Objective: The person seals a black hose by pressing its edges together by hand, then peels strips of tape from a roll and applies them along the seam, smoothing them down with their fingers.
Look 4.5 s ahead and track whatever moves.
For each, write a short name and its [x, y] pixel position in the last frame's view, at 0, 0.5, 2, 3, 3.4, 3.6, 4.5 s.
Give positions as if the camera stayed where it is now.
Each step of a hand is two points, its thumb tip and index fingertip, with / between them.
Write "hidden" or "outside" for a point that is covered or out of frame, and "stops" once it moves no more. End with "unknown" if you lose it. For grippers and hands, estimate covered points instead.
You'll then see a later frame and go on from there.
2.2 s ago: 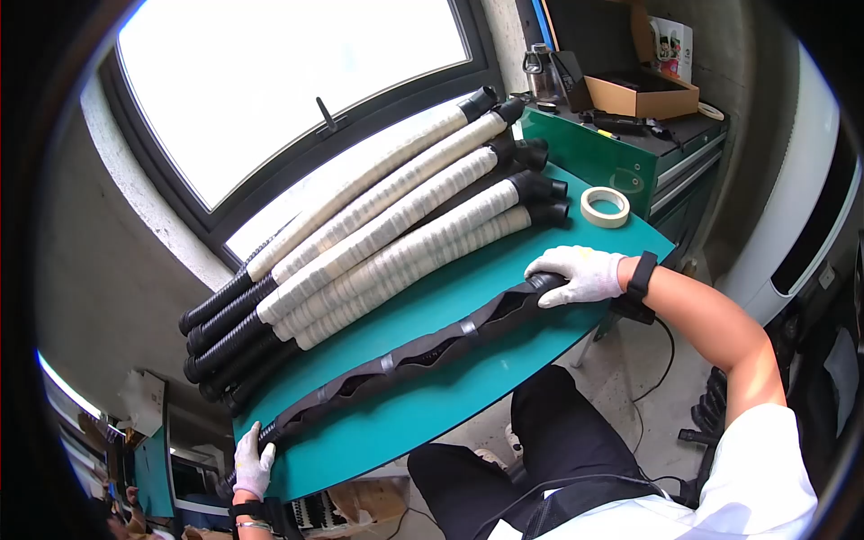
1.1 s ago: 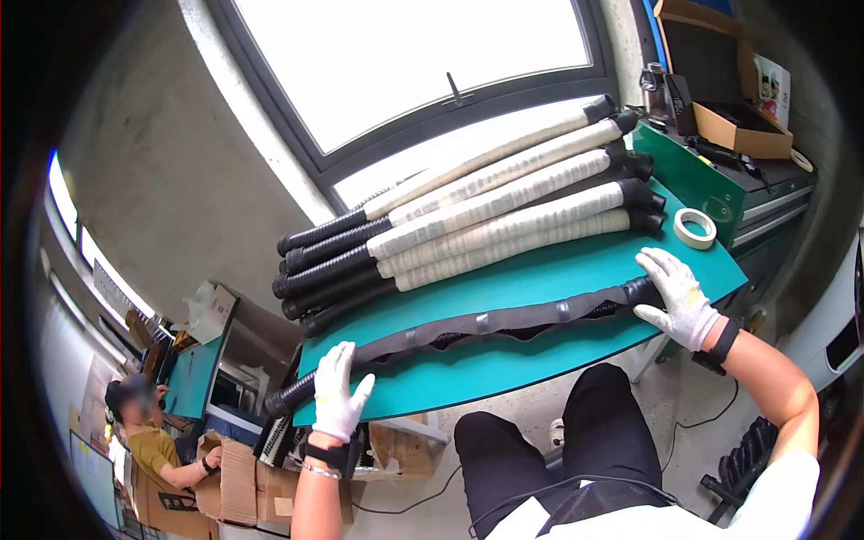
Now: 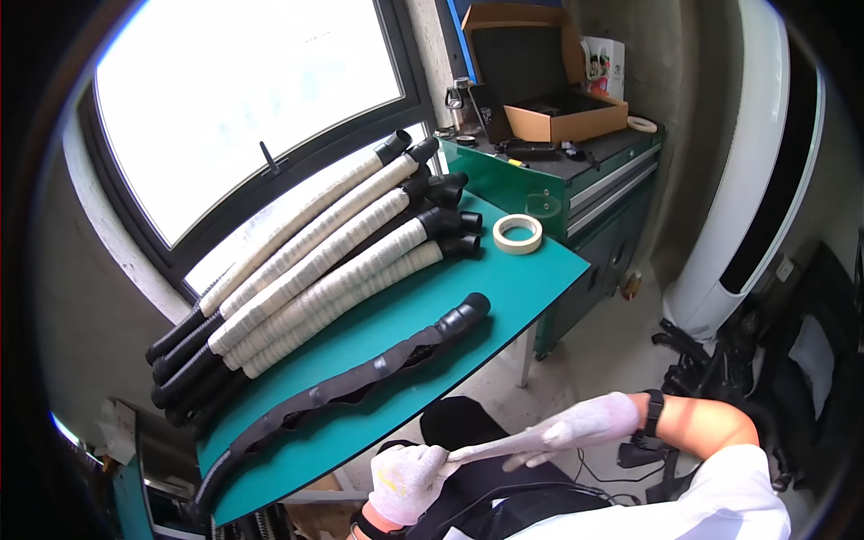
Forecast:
black foam-sleeved hose: [337, 387] [337, 387] [332, 416] [340, 412] [336, 408] stops
white work glove with pink cuff: [567, 429] [603, 400] [430, 282] stops
left hand: [460, 462]/[438, 466] [509, 438]/[489, 438] [374, 408]/[363, 379] [396, 382]/[387, 360] [393, 381]/[387, 356] [393, 380]/[387, 356] [393, 379]/[382, 362]
right hand: [542, 434]/[488, 449] [563, 409]/[518, 428] [417, 298]/[395, 270] [405, 369]/[396, 351] [407, 363]/[398, 347] [405, 360]/[401, 347] [412, 362]/[389, 360]

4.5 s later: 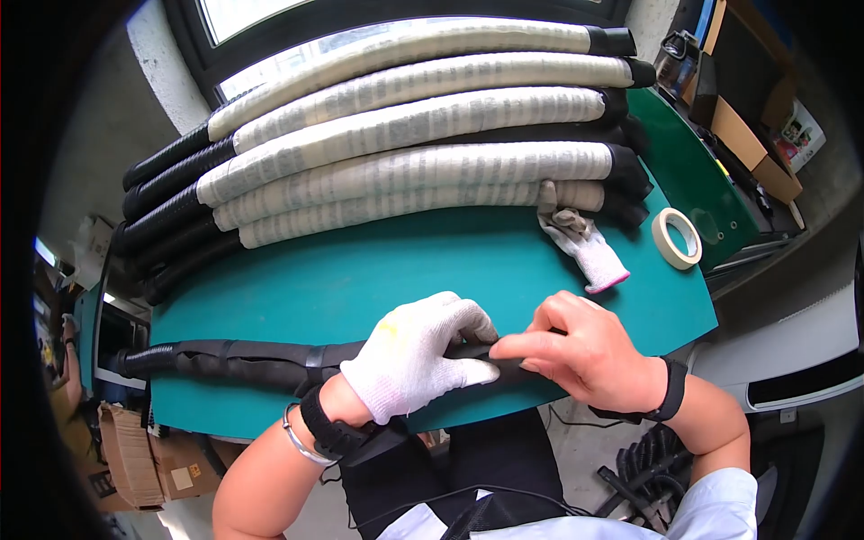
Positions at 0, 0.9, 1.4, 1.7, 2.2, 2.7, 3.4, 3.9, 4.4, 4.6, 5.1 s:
black foam-sleeved hose: [362, 363] [358, 361] [374, 364] [381, 361] [386, 362] [387, 359] [377, 366] [362, 372] [363, 375] [363, 373] [357, 389]
left hand: [488, 376]/[479, 337] [484, 391]/[491, 331] [477, 400]/[505, 351] [481, 397]/[508, 338] [477, 396]/[512, 342] [477, 395]/[510, 339] [476, 397]/[507, 351] [458, 407]/[497, 362] [455, 415]/[493, 377] [457, 409]/[493, 374] [455, 419]/[491, 397]
right hand: [527, 363]/[502, 353] [528, 361]/[500, 351] [535, 366]/[519, 328] [544, 359]/[532, 324] [543, 352]/[544, 335] [546, 351]/[552, 342] [554, 372]/[524, 347] [551, 374]/[522, 356] [551, 383]/[515, 377] [549, 381]/[519, 370] [681, 287]/[694, 250]

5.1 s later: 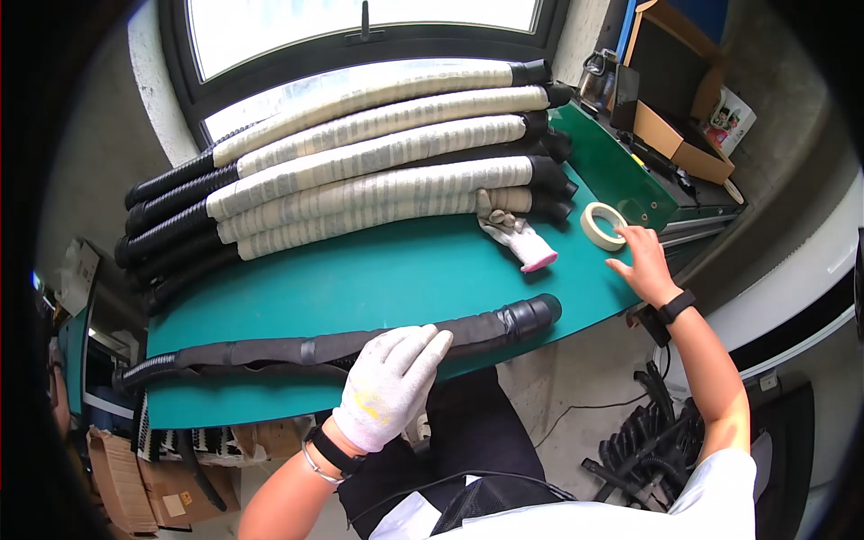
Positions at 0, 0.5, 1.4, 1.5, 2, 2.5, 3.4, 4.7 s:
black foam-sleeved hose: [346, 350] [337, 363] stops
roll of masking tape: [605, 225] [603, 226] [457, 498] [446, 499] [453, 460] [442, 473] [441, 495] [412, 466]
left hand: [424, 369]/[448, 337] [423, 393]/[419, 342] [437, 510]/[433, 476] [426, 511]/[422, 477] [432, 490]/[414, 445] [464, 505]/[447, 490] [454, 515]/[445, 497] [447, 494]/[414, 439]
right hand: [611, 263]/[617, 230] [607, 248]/[606, 235] [503, 483]/[469, 472] [497, 491]/[467, 473] [479, 468]/[458, 451] [474, 483]/[476, 465] [481, 485]/[487, 475] [458, 459]/[456, 434]

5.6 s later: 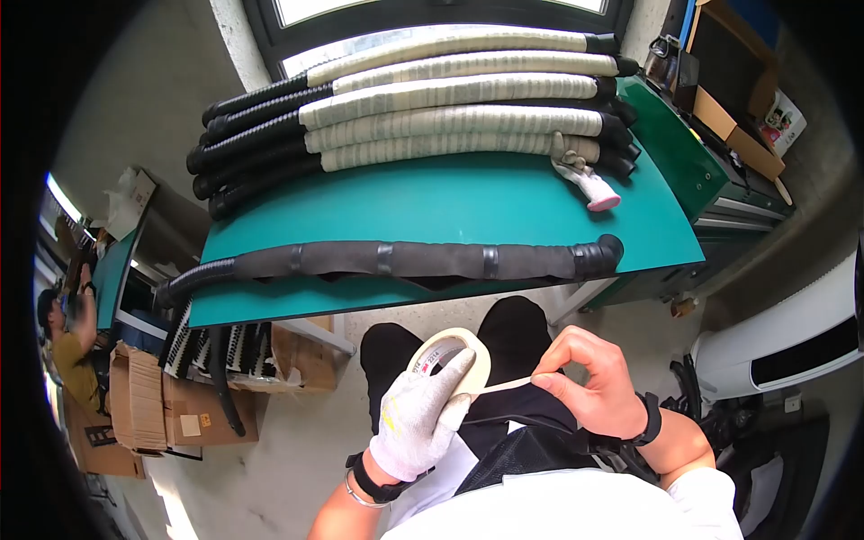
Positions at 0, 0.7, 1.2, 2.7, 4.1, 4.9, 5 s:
black foam-sleeved hose: [402, 261] [402, 261] [402, 261] [402, 261] [423, 245] stops
roll of masking tape: [451, 367] [429, 344] [475, 200] [356, 217] stops
strip of masking tape: [506, 385] [517, 381] [543, 232] [511, 243] [469, 181] [528, 180] [531, 181]
left hand: [466, 398]/[467, 353] [455, 394]/[472, 334] [483, 207]/[488, 157] [469, 263]/[464, 256] [437, 193]/[443, 194] [501, 188]/[500, 195] [502, 186]/[500, 195]
right hand: [534, 379]/[543, 376] [557, 373]/[574, 370] [576, 257]/[584, 264] [559, 292]/[613, 196] [510, 229]/[516, 212] [518, 238]/[521, 223] [526, 242]/[522, 218]

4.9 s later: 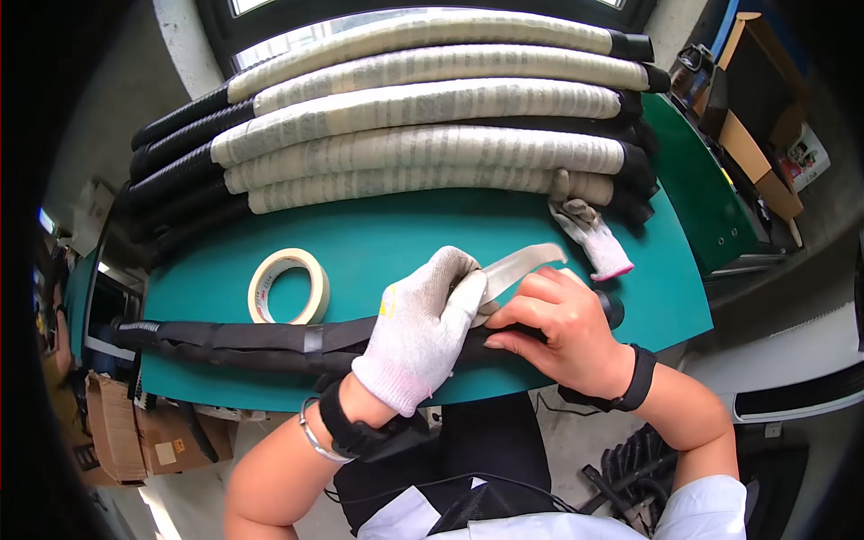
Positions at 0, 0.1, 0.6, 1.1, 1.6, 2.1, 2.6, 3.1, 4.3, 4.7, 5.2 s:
black foam-sleeved hose: [365, 346] [366, 347] [382, 341] [382, 340] [383, 338] [379, 337] [382, 335] [389, 336] [376, 339] stops
strip of masking tape: [517, 265] [521, 266] [512, 256] [512, 255] [511, 251] [509, 248] [508, 250] [515, 259] [513, 320] [512, 322] [513, 330]
left hand: [475, 279]/[473, 283] [476, 276]/[473, 283] [469, 260]/[472, 274] [469, 257]/[470, 274] [470, 255]/[471, 273] [469, 252]/[469, 269] [469, 251]/[472, 269] [471, 258]/[472, 276] [488, 313]/[463, 335] [487, 322]/[459, 340] [474, 327]/[444, 319]
right hand: [494, 344]/[500, 328] [506, 347]/[502, 321] [536, 333]/[541, 297] [536, 323]/[536, 305] [534, 315]/[534, 296] [529, 316]/[524, 294] [532, 319]/[527, 312] [559, 350]/[531, 320] [552, 357]/[537, 330] stops

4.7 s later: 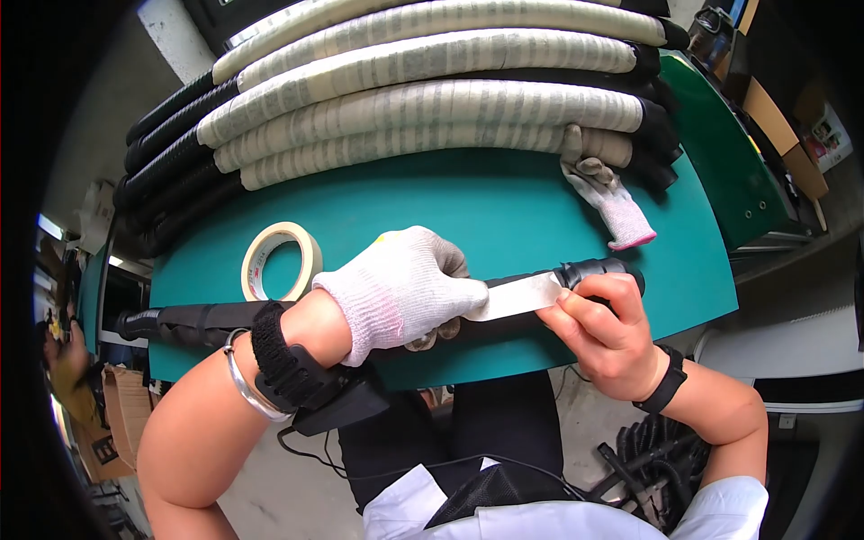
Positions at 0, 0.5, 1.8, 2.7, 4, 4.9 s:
black foam-sleeved hose: [362, 319] [371, 321] [379, 326] [378, 326] [387, 318] [393, 319]
strip of masking tape: [516, 296] [517, 305] [511, 289] [517, 316] [541, 313] [549, 314]
left hand: [486, 295]/[455, 316] [473, 301]/[439, 292] [492, 293]/[459, 321] [497, 321]/[421, 282] [537, 314]/[508, 290] [550, 313]/[505, 298]
right hand: [559, 330]/[544, 305] [563, 330]/[542, 304] [563, 331]/[541, 302] [562, 325]/[540, 304] [561, 344]/[557, 336] [557, 326]/[581, 302]

